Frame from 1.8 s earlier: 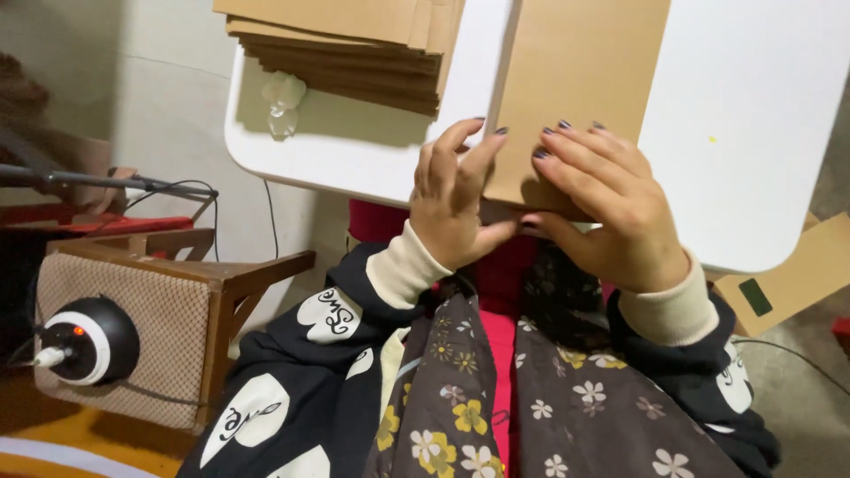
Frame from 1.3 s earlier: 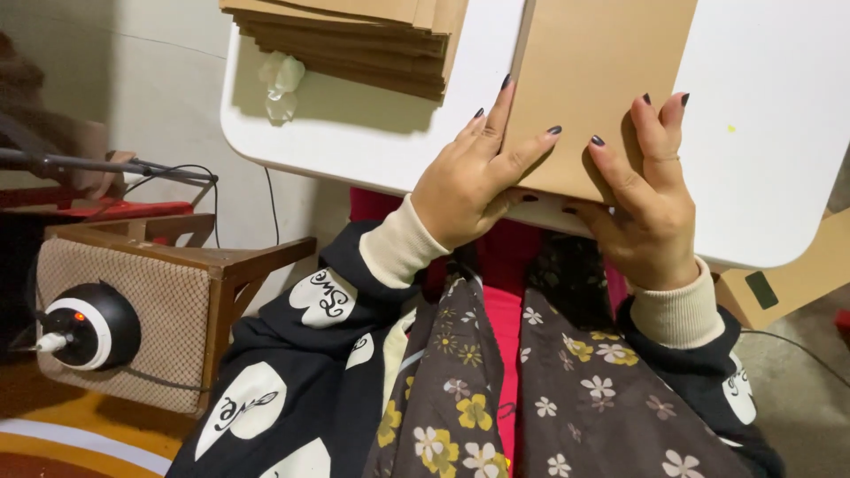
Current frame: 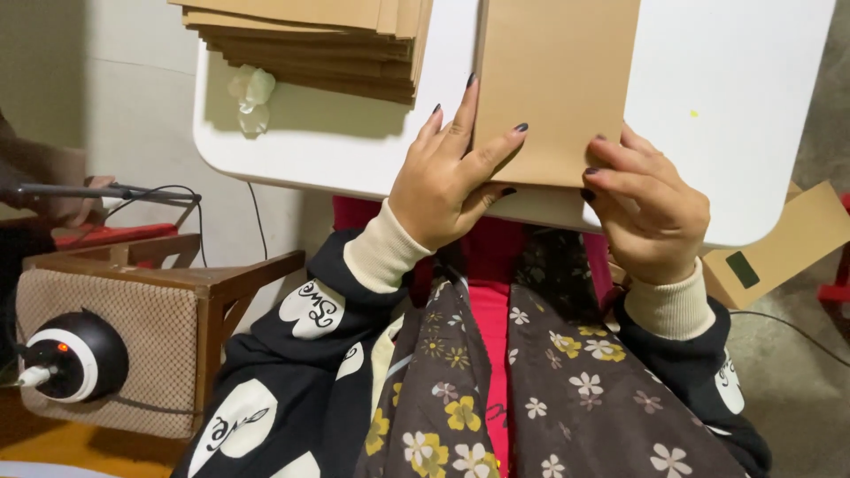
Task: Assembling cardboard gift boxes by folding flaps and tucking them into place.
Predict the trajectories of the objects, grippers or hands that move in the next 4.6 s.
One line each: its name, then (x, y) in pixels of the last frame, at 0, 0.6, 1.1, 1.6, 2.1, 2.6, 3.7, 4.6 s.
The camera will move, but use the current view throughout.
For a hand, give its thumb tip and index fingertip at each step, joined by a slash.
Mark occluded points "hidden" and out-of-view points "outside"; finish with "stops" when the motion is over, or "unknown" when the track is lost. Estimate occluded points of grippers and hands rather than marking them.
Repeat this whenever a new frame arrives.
brown cardboard window box: (554, 80) (564, 87) (586, 63) (569, 53) (554, 57) (544, 63) outside (800, 259)
left hand: (507, 180)/(517, 132) (485, 178)/(510, 125) (507, 182)/(517, 137) (530, 170)/(511, 170) (502, 173)/(498, 181) (511, 191)/(534, 138) (663, 233)/(708, 178) (659, 239)/(706, 192)
right hand: (588, 184)/(594, 176) (592, 189)/(627, 132) (596, 172)/(631, 130) (580, 184)/(585, 132) (578, 211)/(563, 136) (549, 189)/(589, 127) outside (745, 306)/(754, 313)

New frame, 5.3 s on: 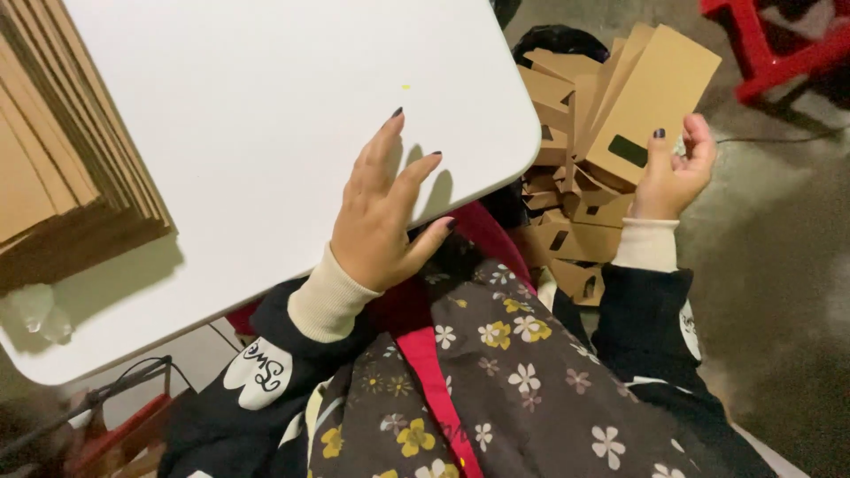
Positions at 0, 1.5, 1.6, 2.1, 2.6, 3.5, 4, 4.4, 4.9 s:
flat cardboard window box blank: (24, 166) outside outside (90, 79) (332, 84) (331, 66) (315, 89) (319, 103) (309, 95)
left hand: (447, 212)/(436, 162) outside/(24, 166) (15, 131)/(41, 157) (154, 166)/(171, 180) (276, 182)/(202, 129) (335, 206)/(270, 150) (347, 237)/(236, 150) (334, 257)/(223, 153) (324, 247)/(256, 172)
right hand: (660, 135)/(692, 119) (399, 158)/(387, 112) (403, 156)/(391, 109) (333, 157)/(323, 102) (340, 70)/(317, 13) (316, 11)/outside (319, 95)/(342, 9) (374, 277)/(308, 90) (331, 228)/(323, 111)

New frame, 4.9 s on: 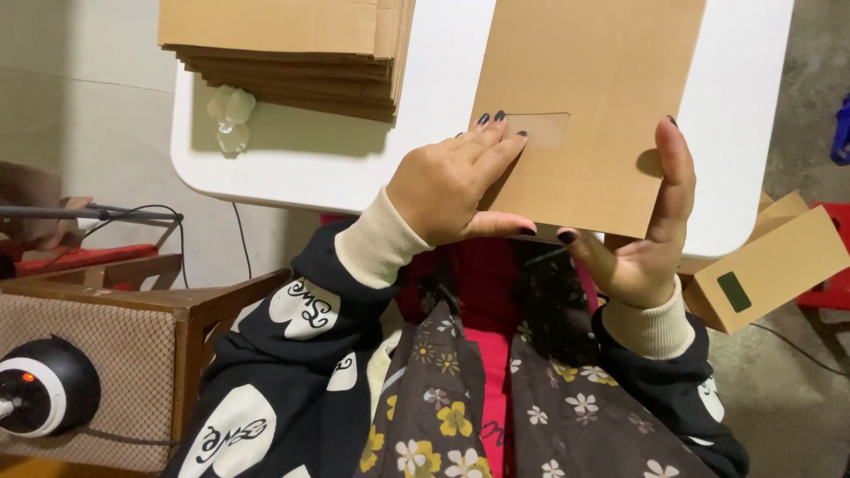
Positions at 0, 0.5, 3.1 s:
flat cardboard window box blank: (584, 104) (580, 91) (680, 172)
left hand: (532, 235)/(521, 141) (553, 223)/(535, 143) (502, 108)/(493, 79)
right hand: (571, 227)/(667, 137) (621, 218)/(670, 148) (751, 187)/(774, 178)

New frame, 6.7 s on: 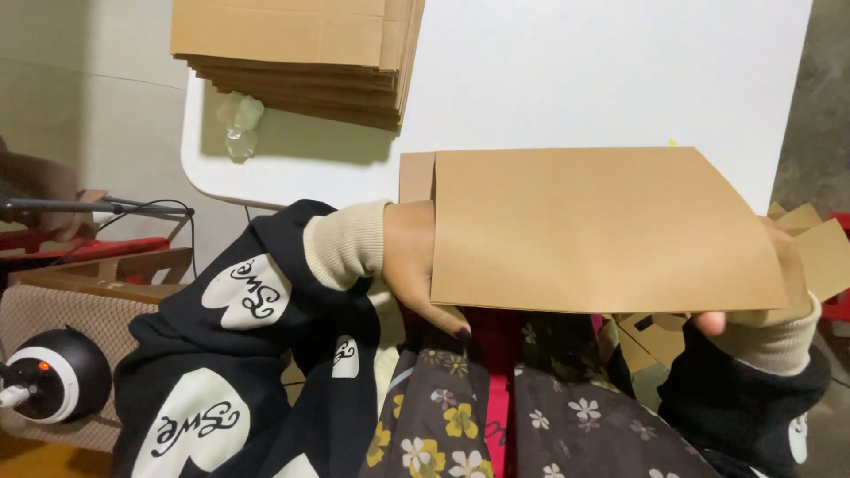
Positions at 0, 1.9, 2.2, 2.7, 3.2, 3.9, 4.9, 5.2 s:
flat cardboard window box blank: (598, 228) (607, 154) (617, 138) (625, 124) (607, 120) (587, 134) stops
left hand: (461, 331)/(505, 291) (436, 156)/(450, 160) (439, 134)/(459, 134) (466, 125)/(468, 115) (470, 131)/(451, 102) (588, 172)/(599, 86) (586, 161)/(600, 80) (579, 163)/(597, 83)

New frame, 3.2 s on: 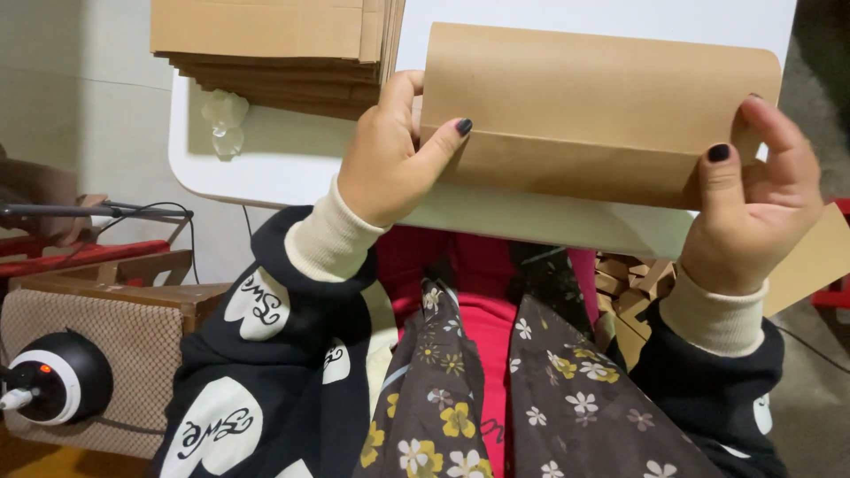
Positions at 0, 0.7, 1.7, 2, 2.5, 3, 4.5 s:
flat cardboard window box blank: (598, 113) (579, 127) (584, 124) (579, 123) (574, 118) (566, 122) (560, 125)
left hand: (459, 127)/(439, 98) (580, 166)/(589, 78) (579, 154)/(591, 71) (572, 157)/(589, 75) (571, 160)/(585, 78) (565, 156)/(575, 82) (546, 158)/(551, 115)
right hand: (717, 146)/(757, 109) (674, 163)/(706, 126) (641, 197)/(674, 153) (540, 242)/(555, 185) (599, 239)/(603, 196) (568, 184)/(578, 124) (554, 85)/(520, 50)

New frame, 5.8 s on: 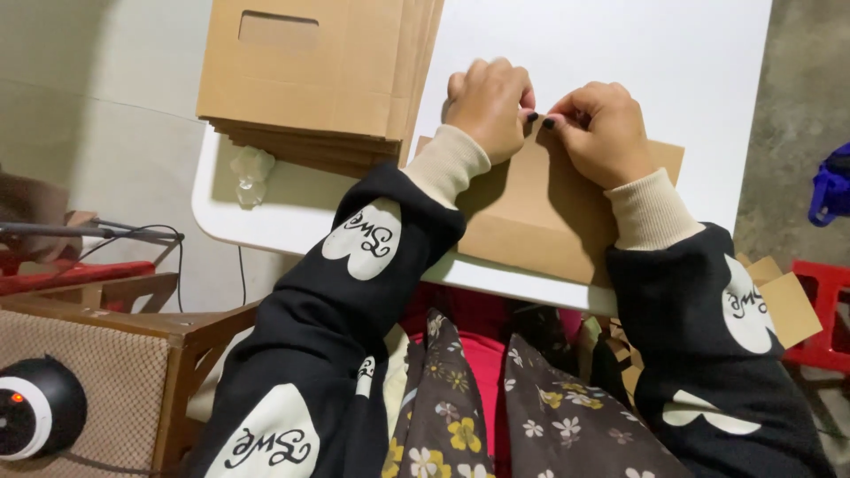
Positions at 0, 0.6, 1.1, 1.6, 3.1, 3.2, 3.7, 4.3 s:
flat cardboard window box blank: (551, 197) (566, 197) (563, 204) (552, 218) (550, 221) (552, 220) (561, 214) (542, 228)
left hand: (526, 108)/(527, 111) (533, 114)/(530, 127) (508, 111)/(497, 124) (569, 282)/(582, 211) (494, 278)/(495, 287) (493, 284)/(494, 288) (437, 280)/(445, 266) (535, 377)/(568, 306)
right hand: (555, 116)/(552, 119) (614, 130)/(612, 139) (674, 154)/(656, 159) (659, 154)/(653, 152) (605, 306)/(604, 309) (618, 306)/(606, 307) (634, 298)/(617, 306) (533, 373)/(537, 358)

